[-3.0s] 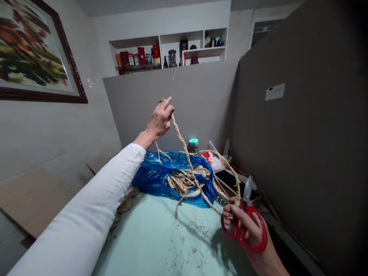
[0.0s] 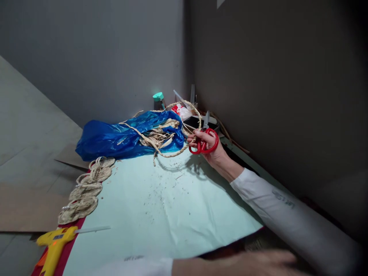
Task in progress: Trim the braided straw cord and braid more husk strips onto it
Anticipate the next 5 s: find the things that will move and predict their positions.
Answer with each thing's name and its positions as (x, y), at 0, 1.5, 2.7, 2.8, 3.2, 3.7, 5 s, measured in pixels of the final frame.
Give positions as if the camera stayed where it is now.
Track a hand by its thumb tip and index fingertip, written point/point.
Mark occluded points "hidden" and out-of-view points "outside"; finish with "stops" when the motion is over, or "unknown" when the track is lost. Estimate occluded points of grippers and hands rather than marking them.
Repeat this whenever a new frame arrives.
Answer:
red-handled scissors: (204, 133) (190, 144) (183, 149) (185, 149) (178, 159) (179, 159) (175, 164)
braided straw cord: (175, 154) (167, 161) (163, 162) (160, 158) (155, 155) (157, 158) (149, 155)
right hand: (196, 131)/(195, 134) (181, 145)/(178, 141) (171, 155)/(176, 152) (171, 157)/(178, 152) (167, 166)/(173, 162) (166, 166)/(171, 160) (181, 163)/(172, 156)

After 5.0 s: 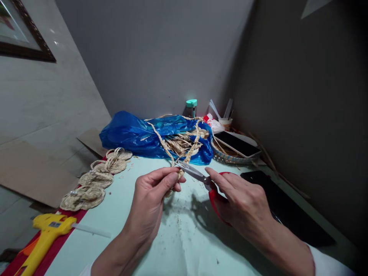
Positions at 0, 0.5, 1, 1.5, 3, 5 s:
red-handled scissors: (209, 183) (210, 183) (226, 166) (234, 168) (211, 190) (208, 186)
braided straw cord: (185, 163) (188, 161) (199, 173) (205, 185) (182, 171) (202, 188)
left hand: (181, 172)/(182, 170) (183, 171)/(182, 170) (192, 181)/(193, 180) (190, 182)/(190, 183) (169, 173)/(171, 173) (189, 193)/(193, 195)
right hand: (218, 185)/(208, 171) (217, 188)/(208, 183) (213, 168)/(211, 166) (215, 175)/(217, 174) (210, 199)/(200, 194) (193, 189)/(202, 193)

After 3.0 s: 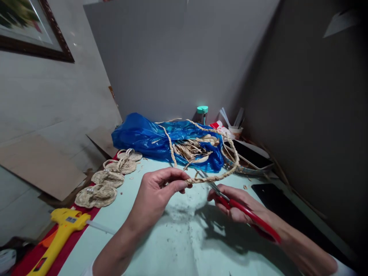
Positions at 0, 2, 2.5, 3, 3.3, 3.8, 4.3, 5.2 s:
red-handled scissors: (227, 201) (222, 196) (223, 193) (224, 190) (225, 188) (225, 199) (221, 194) (241, 181)
braided straw cord: (200, 180) (215, 197) (199, 180) (183, 161) (183, 167) (194, 176) (204, 174) (204, 182)
left hand: (187, 181)/(189, 181) (202, 202)/(205, 204) unknown
right hand: (229, 211)/(214, 203) (208, 199)/(215, 202) unknown

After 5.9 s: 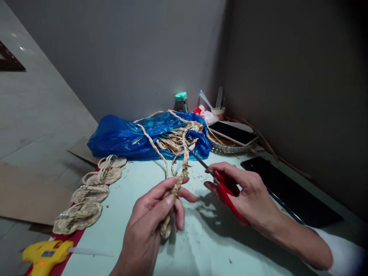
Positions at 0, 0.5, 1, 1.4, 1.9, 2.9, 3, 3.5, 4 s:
red-handled scissors: (215, 175) (210, 179) (210, 181) (210, 183) (213, 174) (209, 184) (209, 185) (209, 186) (218, 165)
braided straw cord: (183, 173) (182, 169) (186, 165) (186, 166) (178, 168) (185, 166) (186, 166) (186, 168) (188, 172)
left hand: (176, 193)/(185, 182) (174, 188)/(180, 176) (180, 196)/(186, 183) (180, 195)/(185, 186) (172, 186)/(180, 177) (182, 195)/(193, 193) (184, 196)/(195, 207) (188, 196)/(190, 216) (185, 194)/(195, 186)
right hand: (208, 184)/(210, 179) (210, 187)/(206, 170) (219, 184)/(207, 172) (219, 184)/(208, 176) (220, 180)/(212, 172) (219, 187)/(206, 168) (219, 187)/(205, 169) (217, 186)/(208, 175) (211, 173)/(212, 170)

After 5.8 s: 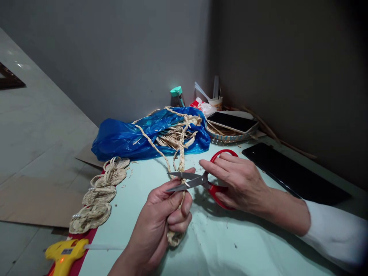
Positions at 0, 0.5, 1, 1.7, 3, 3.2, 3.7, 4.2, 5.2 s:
red-handled scissors: (205, 180) (214, 161) (208, 178) (209, 178) (224, 153) (230, 151) (239, 139) (236, 144) (222, 158)
braided straw cord: (182, 164) (182, 166) (180, 162) (182, 164) (217, 184) (217, 180) (212, 163) (209, 167) (205, 172)
left hand: (188, 191)/(193, 181) (184, 185)/(188, 177) (185, 186)/(191, 186) (190, 188)/(197, 199) (215, 203)/(217, 197) (210, 192)/(216, 193) (200, 186)/(204, 172) (203, 182)/(206, 183) (201, 183)/(202, 186)
right hand: (212, 180)/(200, 168) (212, 169)/(210, 165) (213, 181)/(206, 167) (215, 177)/(206, 163) (211, 160)/(207, 152) (216, 162)/(212, 147) (222, 147)/(221, 140) (219, 155)/(220, 145) (210, 175)/(208, 162)

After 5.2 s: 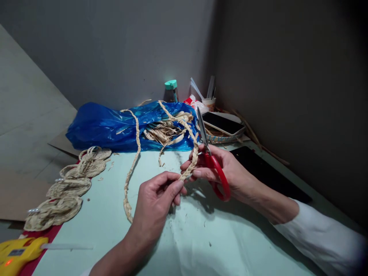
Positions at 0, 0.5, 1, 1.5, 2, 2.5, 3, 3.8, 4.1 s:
red-handled scissors: (209, 156) (212, 151) (207, 158) (205, 159) (209, 160) (211, 155) (199, 169) stops
braided straw cord: (190, 169) (189, 168) (183, 168) (188, 167) (189, 168) (181, 164) (176, 154) (181, 164) (181, 166)
left hand: (184, 180)/(185, 184) (186, 184)/(188, 182) (182, 175)/(180, 174) (184, 177)/(182, 177) (182, 177)/(186, 166) (178, 173)/(182, 176) (169, 167)/(174, 159) (177, 173)/(183, 161) (177, 174)/(178, 162)
right hand: (194, 172)/(194, 159) (196, 163)/(201, 154) (190, 169)/(195, 158) (188, 175)/(196, 161) (189, 177)/(199, 160) (192, 165)/(200, 157) (189, 184)/(193, 165) (192, 175)/(194, 162) (199, 175)/(199, 170)

